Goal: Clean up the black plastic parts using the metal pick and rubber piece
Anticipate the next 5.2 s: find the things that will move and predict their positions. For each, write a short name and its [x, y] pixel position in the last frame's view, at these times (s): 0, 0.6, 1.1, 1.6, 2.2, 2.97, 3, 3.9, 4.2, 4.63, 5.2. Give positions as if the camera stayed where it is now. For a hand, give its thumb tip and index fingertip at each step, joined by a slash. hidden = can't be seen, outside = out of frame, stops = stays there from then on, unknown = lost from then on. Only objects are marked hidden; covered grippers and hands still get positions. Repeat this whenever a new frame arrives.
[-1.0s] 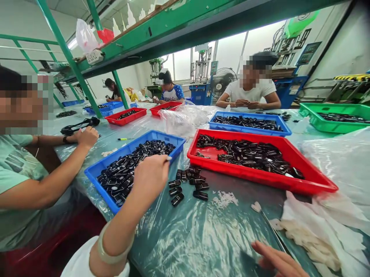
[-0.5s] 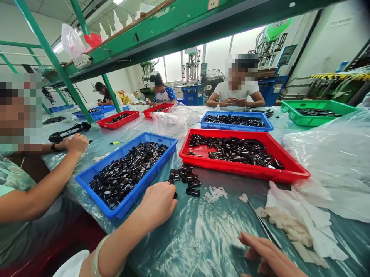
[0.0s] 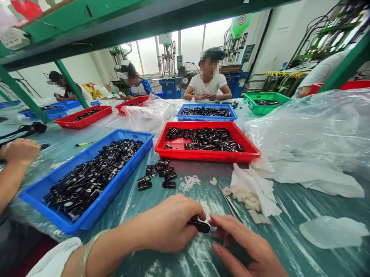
black plastic clip: [200, 225] [217, 224] [214, 224] [215, 227] [220, 234] [221, 238] [221, 238] [223, 243] [223, 245] [224, 247] [226, 249]
translucent squeeze bottle: [334, 232] [334, 232] [334, 232] [334, 232] [247, 214] [239, 218] [239, 218] [248, 230] stops
left hand: [193, 229]/[203, 228] [224, 213]/[222, 220] [222, 211]/[214, 231] [224, 215]/[220, 235] [229, 252]/[229, 250] [229, 253]/[225, 255] [228, 252]/[224, 255] [228, 257]/[229, 260] [229, 260]/[230, 264] [229, 262]/[225, 265] [233, 265]/[228, 269]
right hand: [218, 242]/[208, 218] [215, 239]/[217, 220] [218, 246]/[214, 215] [336, 235]/outside [257, 211]/[233, 193] [254, 209]/[229, 203] [254, 209]/[229, 204] [260, 219]/[233, 214] [260, 225]/[235, 219] [257, 227]/[234, 219] [254, 229]/[233, 220]

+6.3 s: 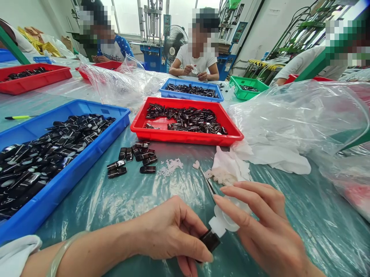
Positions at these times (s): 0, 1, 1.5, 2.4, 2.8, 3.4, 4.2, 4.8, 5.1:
black plastic clip: [210, 242] [211, 243] [207, 241] [197, 217] [195, 215] [195, 216] [193, 213] stops
translucent squeeze bottle: [229, 215] [230, 218] [247, 200] [290, 199] stops
left hand: [215, 258]/[205, 263] [215, 259]/[207, 262] [214, 260]/[222, 242] [203, 231]/[203, 229] [202, 228]/[200, 228] [200, 226]/[201, 229] [198, 225]/[204, 229] [200, 224]/[200, 230] [200, 224]/[199, 230]
right hand: [240, 202]/[217, 202] [241, 206]/[217, 206] [236, 199]/[233, 180] [283, 195]/[309, 171] [206, 171]/[203, 169] [190, 168]/[191, 161] [205, 214]/[195, 220] [205, 217]/[195, 222] [205, 218]/[195, 222]

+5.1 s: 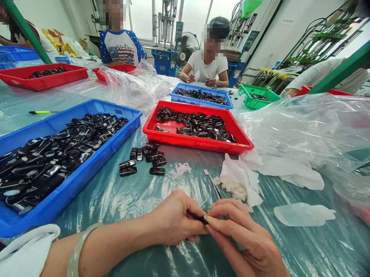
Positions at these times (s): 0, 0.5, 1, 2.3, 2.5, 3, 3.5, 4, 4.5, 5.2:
black plastic clip: [201, 219] [203, 221] [204, 221] [204, 220] [204, 220] [203, 220] [204, 220] [204, 221] [205, 221] [199, 200]
left hand: [210, 230]/[209, 237] [210, 234]/[200, 235] [211, 233]/[200, 235] [209, 232]/[212, 235] [209, 231]/[212, 234] [208, 231]/[212, 236] [209, 230]/[210, 236] [208, 230]/[213, 235] [216, 217]/[204, 230] [204, 206]/[193, 217]
right hand: [216, 225]/[207, 227] [185, 169]/[187, 162] [207, 198]/[208, 205] [214, 228]/[205, 221] [214, 227]/[205, 219] [219, 231]/[206, 219] [217, 228]/[208, 218] [217, 230]/[207, 221] [211, 234]/[208, 201] unknown

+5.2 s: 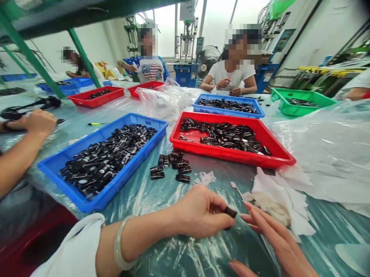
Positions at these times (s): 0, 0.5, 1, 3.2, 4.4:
black plastic clip: [230, 212] [129, 153] hidden hidden hidden
black plastic clip: [183, 178] [183, 178] [187, 180] [242, 254] [248, 264]
translucent squeeze bottle: [354, 259] [354, 259] [354, 259] hidden [272, 248]
left hand: [235, 219]/[223, 229] [129, 154]/[128, 159] [178, 182]/[183, 187] [255, 266]/[248, 261] [257, 273]/outside

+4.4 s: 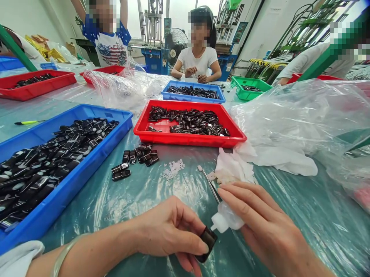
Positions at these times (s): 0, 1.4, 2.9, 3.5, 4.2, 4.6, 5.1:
black plastic clip: [207, 242] [206, 250] [212, 250] [210, 256] [201, 230] [201, 224] [197, 224]
translucent squeeze bottle: [229, 216] [230, 232] [230, 227] [241, 223] [291, 193] [294, 200] [294, 200]
left hand: [213, 250]/[213, 252] [206, 256]/[215, 261] [215, 268]/[220, 261] [216, 274]/[226, 257] [209, 214]/[206, 238] [208, 236]/[207, 237] [201, 234]/[205, 229]
right hand: [239, 204]/[217, 193] [245, 230]/[217, 208] [239, 212]/[218, 201] [240, 207]/[225, 196] [264, 187]/[266, 187] [294, 192]/[326, 171] [205, 168]/[206, 171]

